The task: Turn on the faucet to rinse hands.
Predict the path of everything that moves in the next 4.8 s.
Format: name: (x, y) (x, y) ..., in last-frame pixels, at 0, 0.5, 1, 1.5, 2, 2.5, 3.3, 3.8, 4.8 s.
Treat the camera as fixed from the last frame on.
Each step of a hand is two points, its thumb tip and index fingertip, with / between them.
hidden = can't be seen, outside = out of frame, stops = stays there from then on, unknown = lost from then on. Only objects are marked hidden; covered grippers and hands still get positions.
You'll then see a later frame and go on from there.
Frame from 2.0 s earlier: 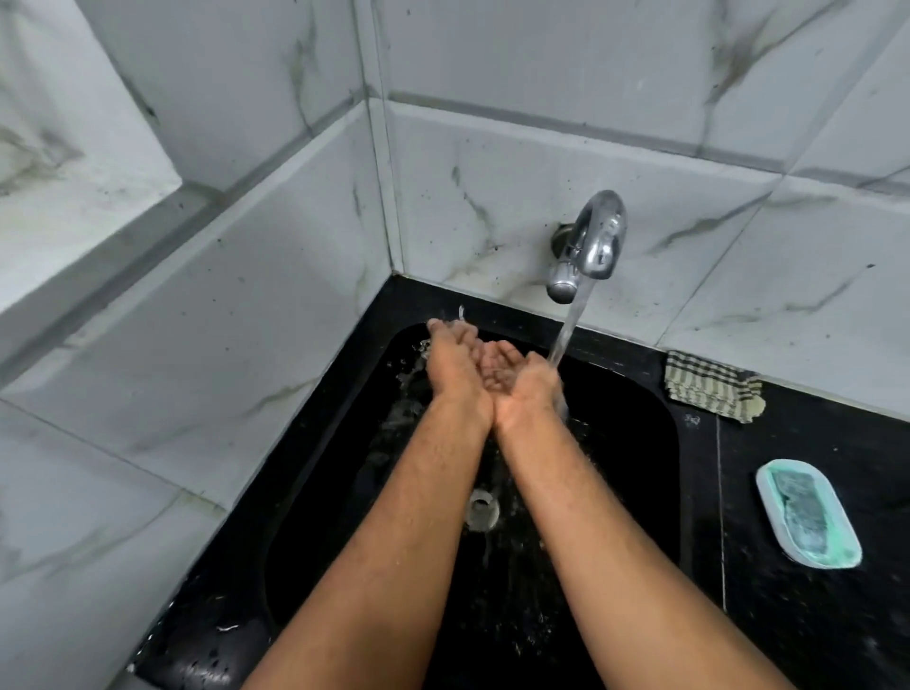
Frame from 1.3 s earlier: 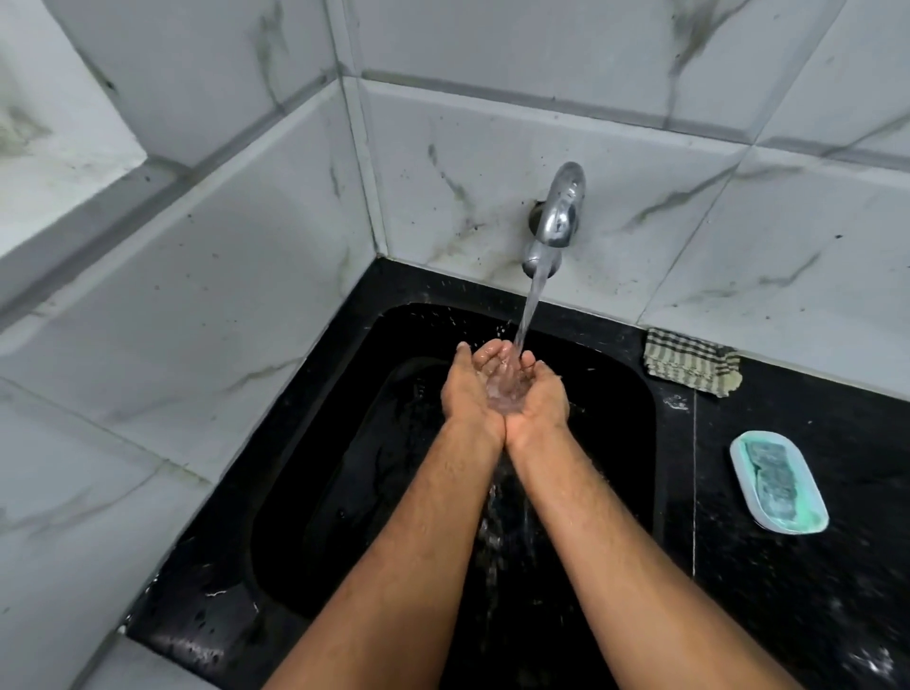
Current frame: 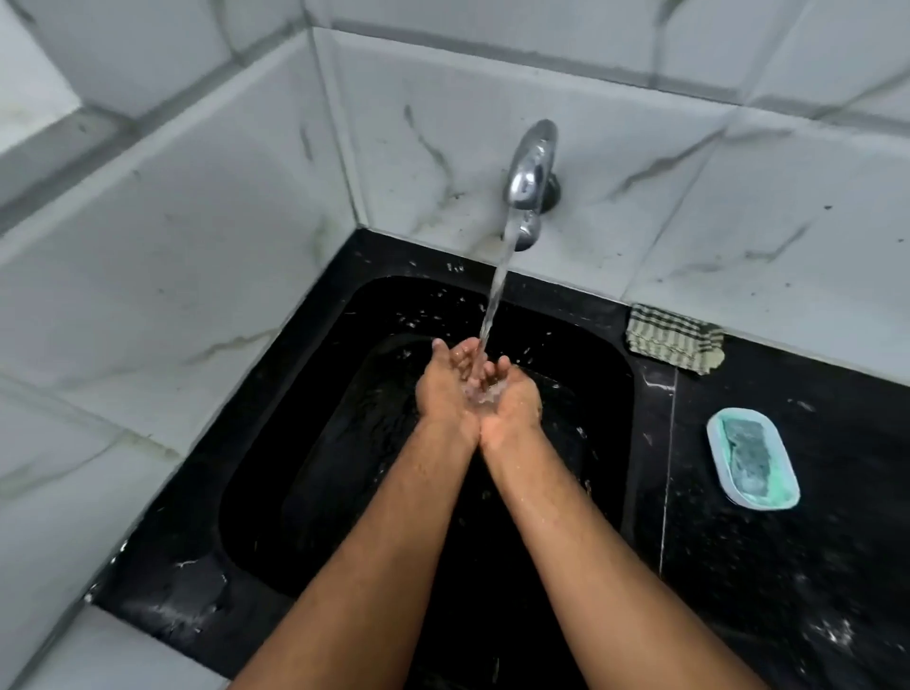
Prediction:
left hand: (445, 344)/(481, 349) (461, 347)/(479, 333) (475, 353)/(515, 352) (457, 355)/(483, 350) (465, 312)/(492, 321) (457, 304)/(490, 301) (458, 313)/(486, 312) (464, 327)/(494, 326) (489, 402)/(519, 397)
right hand: (499, 366)/(499, 365) (508, 354)/(513, 344) (552, 369)/(527, 358) (504, 351)/(495, 349) (495, 313)/(497, 293) (523, 211)/(512, 235) (532, 237)/(515, 222) (536, 277)/(508, 294) (568, 397)/(545, 401)

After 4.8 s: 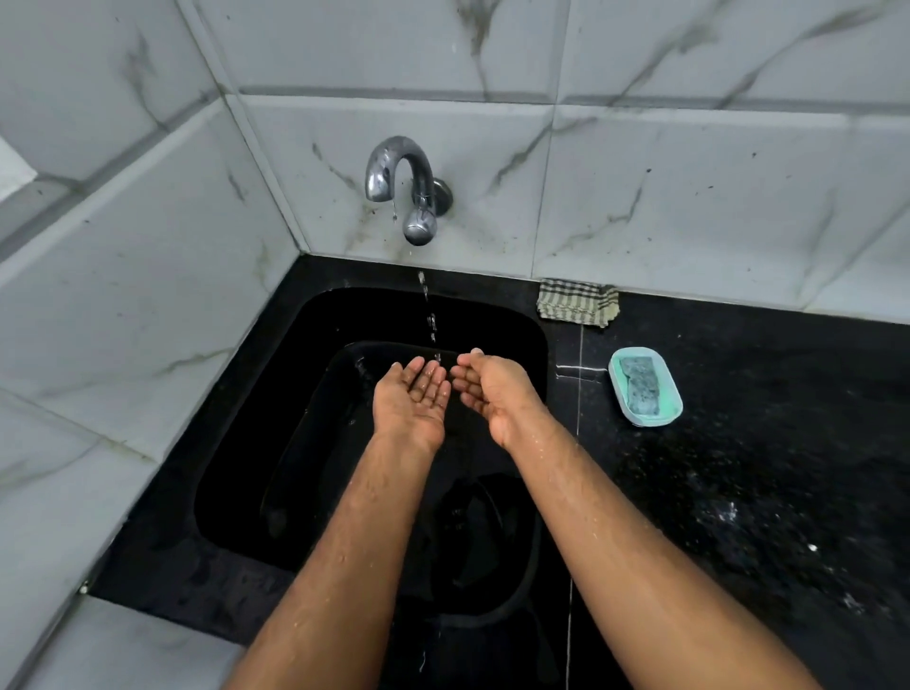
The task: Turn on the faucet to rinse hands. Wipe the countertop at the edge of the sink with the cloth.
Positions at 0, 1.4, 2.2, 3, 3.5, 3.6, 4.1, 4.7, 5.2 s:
green and cream checked cloth: (577, 302) (577, 302) (577, 302) (577, 302) (578, 299) (576, 301) (577, 352) (547, 411) (520, 433)
mint soap dish with scrub pad: (644, 386) (644, 386) (640, 379) (668, 322) stops
left hand: (403, 367)/(431, 360) (480, 386)/(487, 386) (583, 356)/(601, 373) (622, 299)/(637, 310) (545, 315)/(556, 316) (540, 320)/(546, 320) (528, 363)/(531, 362) (497, 399)/(520, 408) (495, 415)/(521, 422)
right hand: (470, 353)/(455, 361) (527, 397)/(519, 396) (617, 414)/(672, 371) (643, 342)/(701, 314) (585, 331)/(589, 296) (571, 336)/(583, 299) (592, 372)/(578, 362) (564, 436)/(553, 426) (547, 407)/(533, 420)

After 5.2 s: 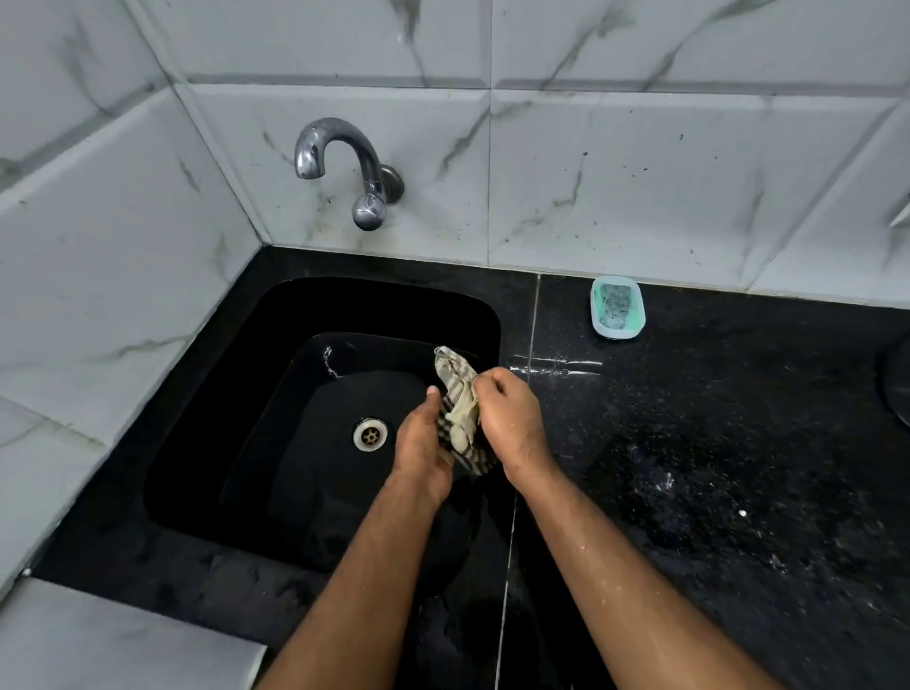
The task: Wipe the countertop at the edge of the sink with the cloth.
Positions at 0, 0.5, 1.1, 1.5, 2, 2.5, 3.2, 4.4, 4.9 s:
green and cream checked cloth: (461, 408) (452, 403) (522, 366) (538, 357) (519, 303) (535, 305) (539, 294) (556, 371) (564, 452)
left hand: (436, 392)/(464, 400) (425, 356)/(425, 359) (529, 368)/(539, 361) (507, 307)/(521, 344) (502, 349)/(484, 320) (489, 340)/(488, 305) (490, 319)/(505, 293) (507, 406)/(516, 383) (498, 484)/(515, 457)
right hand: (482, 380)/(469, 393) (492, 366)/(476, 391) (555, 327)/(495, 349) (562, 311)/(522, 327) (527, 289)/(532, 285) (497, 315)/(500, 286) (507, 308)/(508, 279) (511, 398)/(519, 357) (505, 476)/(526, 429)

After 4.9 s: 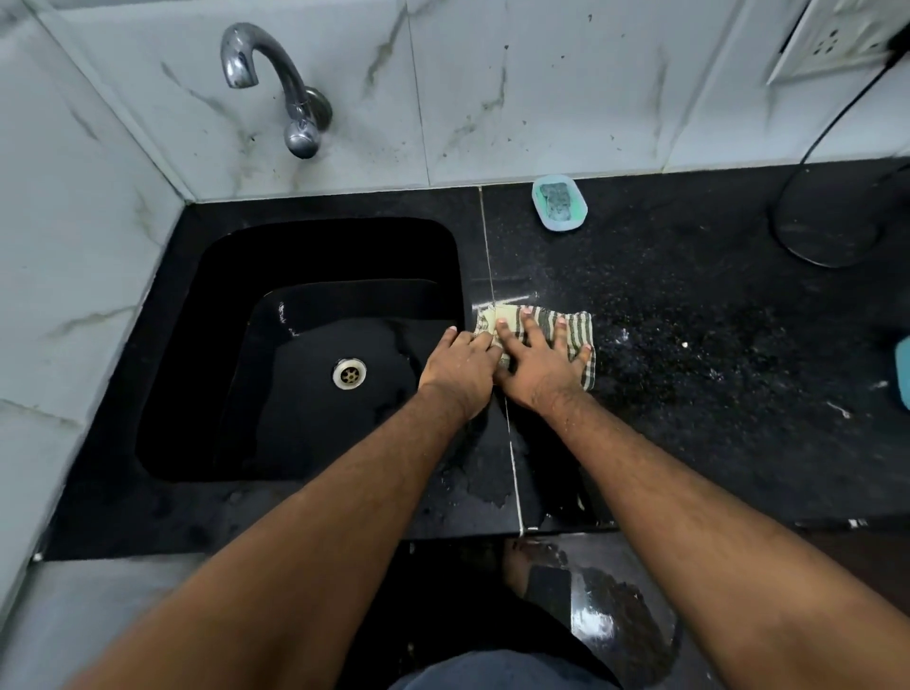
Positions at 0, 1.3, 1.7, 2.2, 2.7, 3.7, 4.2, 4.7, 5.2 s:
green and cream checked cloth: (536, 331) (531, 458) (507, 483) (493, 474) (434, 489) (237, 510) (177, 507) (127, 491) (65, 492)
left hand: (486, 368)/(495, 345) (500, 463)/(498, 438) (481, 461)/(483, 434) (397, 470)/(383, 441) (260, 529)/(225, 514) (131, 586)/(101, 563) (93, 604)/(78, 571) (31, 619)/(42, 563) (62, 595)/(55, 555)
right hand: (490, 362)/(500, 320) (506, 488)/(517, 443) (523, 479)/(510, 434) (454, 494)/(437, 442) (375, 494)/(396, 479) (171, 502)/(212, 493) (109, 492)/(152, 445) (75, 476)/(109, 423) (76, 530)/(85, 478)

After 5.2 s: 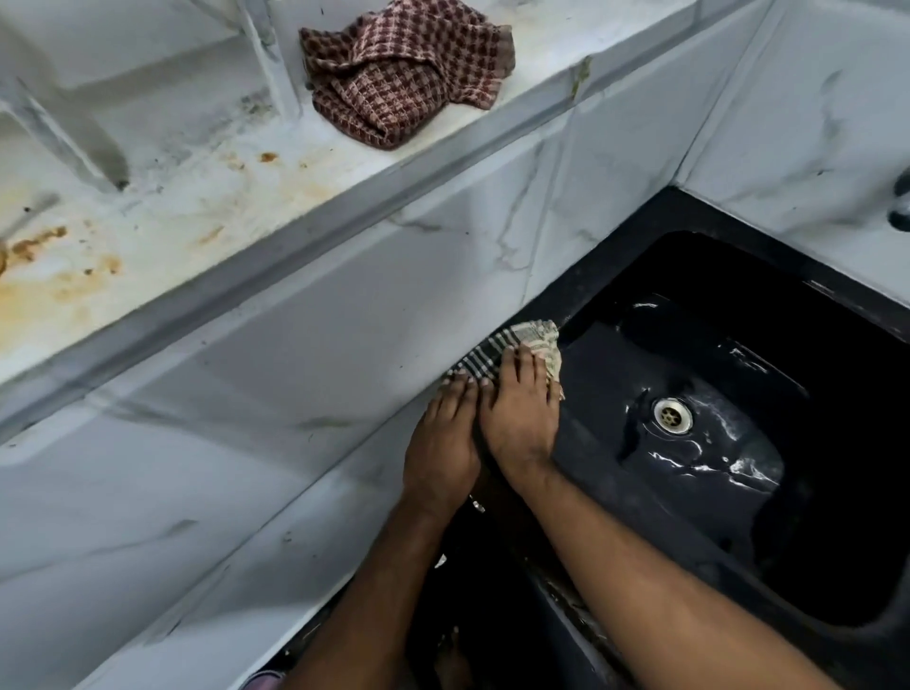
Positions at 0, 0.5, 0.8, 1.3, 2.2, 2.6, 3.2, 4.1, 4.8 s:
green and cream checked cloth: (512, 351) (533, 331) (542, 323) (561, 305) (633, 245) (662, 224) (687, 201) (779, 254) outside
left hand: (475, 422)/(476, 387) (484, 388)/(491, 352) (501, 377)/(505, 336) (525, 362)/(519, 319) (609, 305)/(590, 263) (659, 286)/(621, 238) (681, 248)/(662, 211) (761, 262)/(764, 234) outside
right hand: (492, 381)/(513, 348) (504, 358)/(516, 324) (513, 347)/(527, 315) (537, 323)/(550, 292) (597, 265)/(611, 240) (623, 242)/(635, 219) (679, 213)/(678, 199) (793, 270)/(787, 259) outside

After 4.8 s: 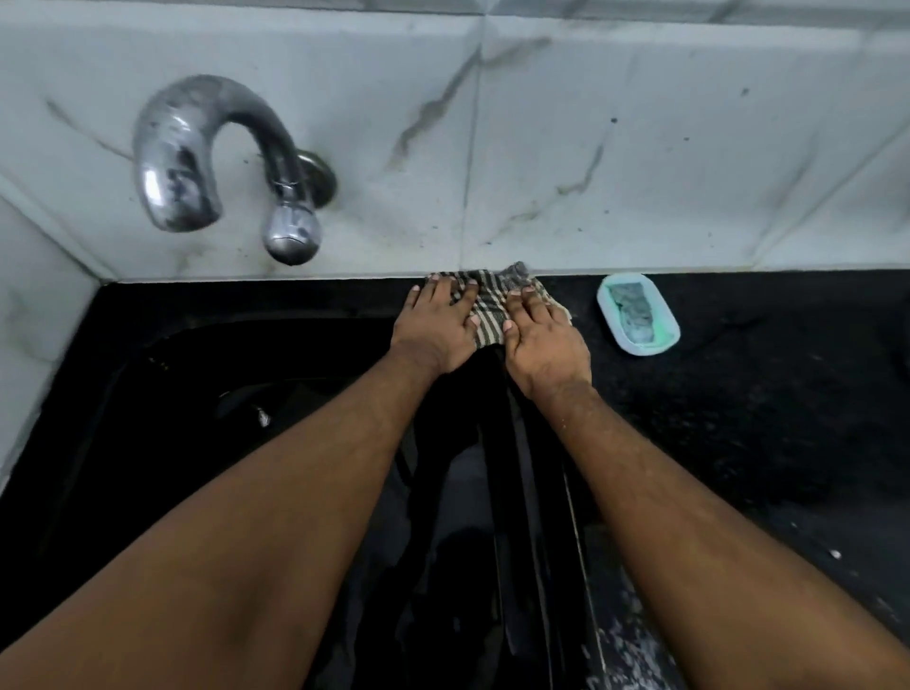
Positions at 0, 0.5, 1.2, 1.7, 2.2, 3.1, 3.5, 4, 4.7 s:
green and cream checked cloth: (493, 303) (557, 371) (602, 551) outside outside outside outside outside outside
left hand: (474, 315)/(469, 279) (544, 389)/(537, 342) (592, 601)/(564, 519) outside outside outside outside outside outside
right hand: (510, 323)/(515, 296) (572, 408)/(582, 367) (619, 612)/(627, 546) outside outside outside outside outside outside

